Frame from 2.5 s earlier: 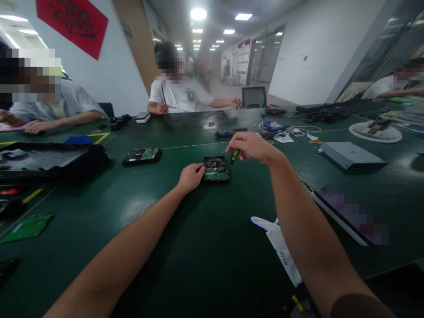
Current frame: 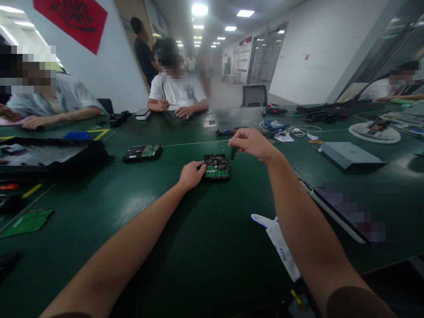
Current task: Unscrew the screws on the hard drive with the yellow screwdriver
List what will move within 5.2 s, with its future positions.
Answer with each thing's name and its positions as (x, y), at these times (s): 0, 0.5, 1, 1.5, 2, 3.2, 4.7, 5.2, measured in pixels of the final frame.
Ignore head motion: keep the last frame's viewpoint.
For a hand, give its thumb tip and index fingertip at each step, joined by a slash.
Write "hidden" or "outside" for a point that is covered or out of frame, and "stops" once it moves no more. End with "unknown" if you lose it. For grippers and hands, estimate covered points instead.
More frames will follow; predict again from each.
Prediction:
right hand: (227, 140)/(233, 143) (227, 141)/(230, 144) (227, 141)/(225, 145) (225, 138)/(224, 146) (226, 138)/(226, 144) (226, 140)/(227, 144) (226, 143)/(231, 145) (227, 138)/(226, 144)

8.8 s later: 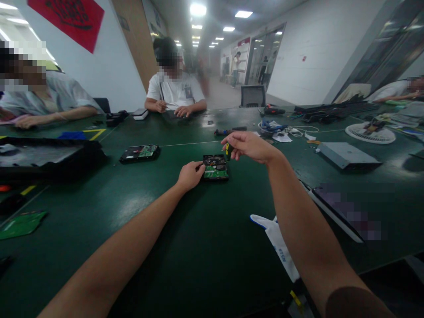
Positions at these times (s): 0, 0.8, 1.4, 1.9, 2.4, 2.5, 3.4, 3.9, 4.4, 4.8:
yellow and black screwdriver: (228, 152) (230, 154) (227, 153) (229, 152) (233, 154) (230, 152) (228, 152) (228, 152) (230, 154) (235, 143)
right hand: (225, 140)/(224, 145) (225, 143)/(228, 147) (224, 142)/(226, 147) (225, 138)/(223, 146) (226, 141)/(226, 148) (226, 138)/(225, 147) (225, 141)/(224, 145) (225, 140)/(224, 146) (224, 143)/(229, 145) (234, 122)/(233, 133)

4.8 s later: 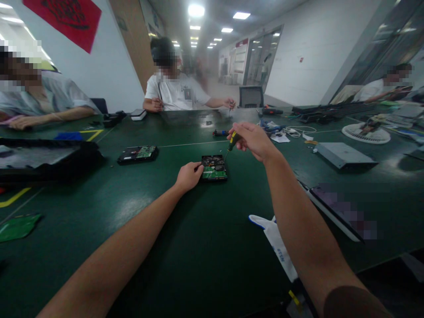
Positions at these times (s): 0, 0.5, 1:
yellow and black screwdriver: (233, 143) (230, 149) (224, 148)
left hand: (202, 165)/(202, 163) (202, 165)/(202, 163) (211, 160)/(205, 145)
right hand: (232, 123)/(231, 133) (225, 133)/(226, 141) (222, 133)/(222, 140)

